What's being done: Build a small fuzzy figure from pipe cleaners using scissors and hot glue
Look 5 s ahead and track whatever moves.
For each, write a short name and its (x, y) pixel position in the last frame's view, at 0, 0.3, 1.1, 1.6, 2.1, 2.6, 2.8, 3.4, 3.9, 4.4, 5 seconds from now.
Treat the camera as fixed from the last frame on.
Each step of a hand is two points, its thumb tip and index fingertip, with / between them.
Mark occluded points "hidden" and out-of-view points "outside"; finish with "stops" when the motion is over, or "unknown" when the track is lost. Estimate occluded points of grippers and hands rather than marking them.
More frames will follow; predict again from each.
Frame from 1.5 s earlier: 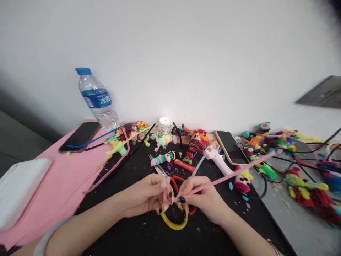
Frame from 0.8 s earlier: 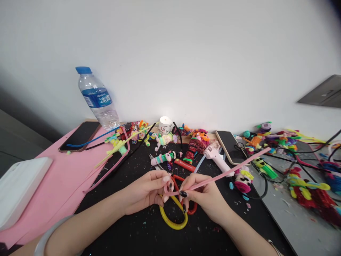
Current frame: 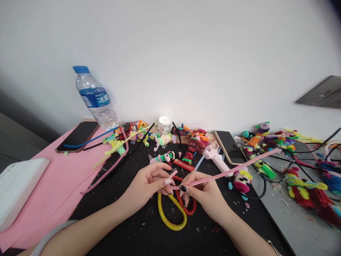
pink pipe cleaner: (215, 177) (213, 173) (202, 171) (195, 172) (192, 169) (195, 167) (192, 171) (195, 171) (219, 183) (226, 189) (204, 209)
left hand: (172, 179)/(172, 171) (174, 186)/(176, 185) (175, 198)/(178, 188) (171, 214)/(180, 217) (174, 215)/(170, 220) (173, 210)/(172, 213) (174, 208)/(176, 208) (174, 208)/(173, 204) (172, 195)/(168, 193) (174, 196)/(167, 196) (174, 195)/(167, 197)
right hand: (181, 187)/(185, 189) (183, 187)/(184, 186) (183, 186)/(185, 189) (177, 198)/(182, 200) (176, 197)/(181, 198) (176, 196)/(181, 197) (180, 189)/(184, 192) (180, 193)/(184, 196) (180, 189)/(184, 192) (177, 190)/(184, 202) (180, 189)/(185, 203)

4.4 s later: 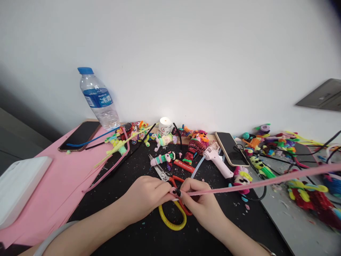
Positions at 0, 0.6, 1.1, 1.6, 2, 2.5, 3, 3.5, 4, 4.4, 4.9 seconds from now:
pink pipe cleaner: (226, 190) (204, 209) (215, 213) (216, 215) (206, 213) (224, 207) (224, 190) (212, 169) (185, 169) stops
left hand: (174, 196)/(168, 196) (175, 195)/(167, 197) (175, 195)/(168, 199) (175, 197)/(172, 197) (174, 198)/(169, 202) (174, 197)/(167, 202) (176, 196)/(177, 195) (178, 193)/(175, 203) (182, 203)/(177, 213) (182, 206)/(177, 216) (183, 209)/(176, 218)
right hand: (177, 190)/(184, 202) (180, 189)/(185, 203) (179, 191)/(187, 206) (178, 191)/(186, 206) (178, 191)/(186, 208) (179, 188)/(186, 205) (180, 187)/(186, 205) (185, 183)/(187, 200) (178, 187)/(183, 205) (177, 189)/(180, 207) (178, 187)/(183, 204)

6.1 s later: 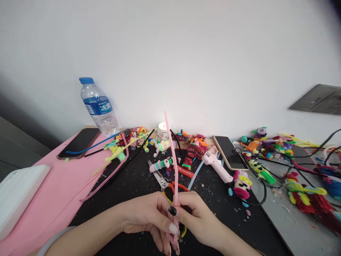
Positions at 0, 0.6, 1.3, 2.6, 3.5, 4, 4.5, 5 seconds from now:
pink pipe cleaner: (176, 178) (153, 165) (169, 172) (134, 184) (124, 204) (130, 177) (122, 195) (134, 212)
left hand: (178, 233)/(176, 239) (180, 212)/(179, 213) (180, 207)/(178, 206) (181, 204)/(171, 199) (177, 202)/(172, 199) (175, 193)/(168, 190) (171, 190)/(173, 192) (170, 194)/(177, 198)
right hand: (170, 208)/(177, 225) (177, 200)/(181, 211) (179, 197)/(182, 209) (180, 195)/(183, 206) (178, 193)/(181, 204) (181, 196)/(174, 191) (178, 198)/(172, 193) (179, 196)/(171, 193)

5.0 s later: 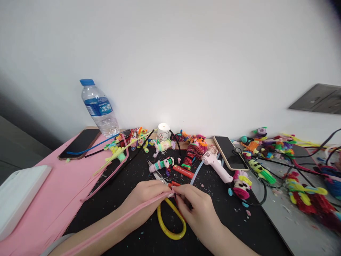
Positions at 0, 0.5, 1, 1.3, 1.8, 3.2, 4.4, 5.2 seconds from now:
pink pipe cleaner: (133, 212) (136, 220) (136, 216) (136, 209) (140, 216) (161, 169) (222, 193) (221, 204)
left hand: (170, 194)/(176, 197) (169, 197)/(175, 198) (171, 196)/(173, 202) (172, 196)/(175, 197) (169, 195)/(175, 198) (177, 212)/(176, 216) (174, 195)/(171, 204) (164, 174)/(169, 179)
right hand: (179, 196)/(171, 193) (179, 197)/(171, 195) (180, 197)/(171, 198) (180, 194)/(175, 196) (178, 199)/(172, 198) (177, 198)/(184, 215) (178, 193)/(183, 197) (185, 186)/(180, 184)

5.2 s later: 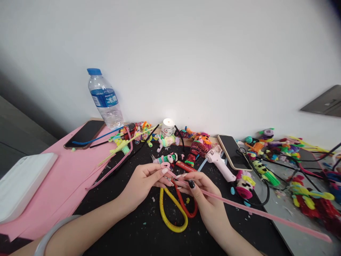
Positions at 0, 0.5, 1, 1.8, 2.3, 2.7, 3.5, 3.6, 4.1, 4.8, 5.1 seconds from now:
pink pipe cleaner: (226, 201) (199, 181) (182, 190) (179, 191) (176, 184) (175, 185) (177, 192) (171, 200) (179, 213) (180, 212) (178, 203)
left hand: (169, 169)/(173, 174) (161, 161)/(164, 163) (166, 172)/(170, 176) (165, 172)/(169, 174) (171, 191)/(179, 190) (171, 192)/(177, 196) (174, 200)/(174, 209) (174, 194)/(170, 207) (185, 218)/(173, 233) (181, 231)/(168, 247) (184, 225)/(168, 238)
right hand: (190, 182)/(185, 179) (196, 181)/(190, 183) (188, 192)/(198, 217) (187, 200)/(200, 221) (181, 193)/(190, 214) (178, 195)/(179, 213) (170, 212)/(182, 199) (175, 211)/(182, 197) (179, 193)/(187, 212) (194, 178)/(194, 184) (174, 212)/(181, 212)

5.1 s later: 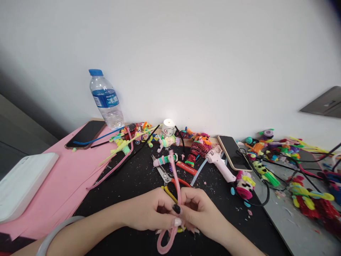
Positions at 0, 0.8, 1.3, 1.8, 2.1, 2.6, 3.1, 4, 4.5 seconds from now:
pink pipe cleaner: (178, 203) (181, 208) (178, 210) (186, 199) (189, 189) (190, 189) (192, 186) (196, 183) (198, 183)
left hand: (184, 224)/(169, 237) (187, 221)/(173, 236) (185, 230)/(169, 245) (186, 216)/(179, 228) (185, 204)/(184, 191) (183, 198)/(179, 192) (183, 200)/(181, 196) (180, 187)/(175, 185) (179, 186)/(178, 188)
right hand: (174, 212)/(181, 212) (180, 196)/(184, 208) (181, 200)/(186, 208) (179, 194)/(186, 213) (186, 184)/(186, 198) (183, 187)/(185, 201) (185, 184)/(187, 198) (191, 181)/(193, 196) (192, 180)/(192, 194)

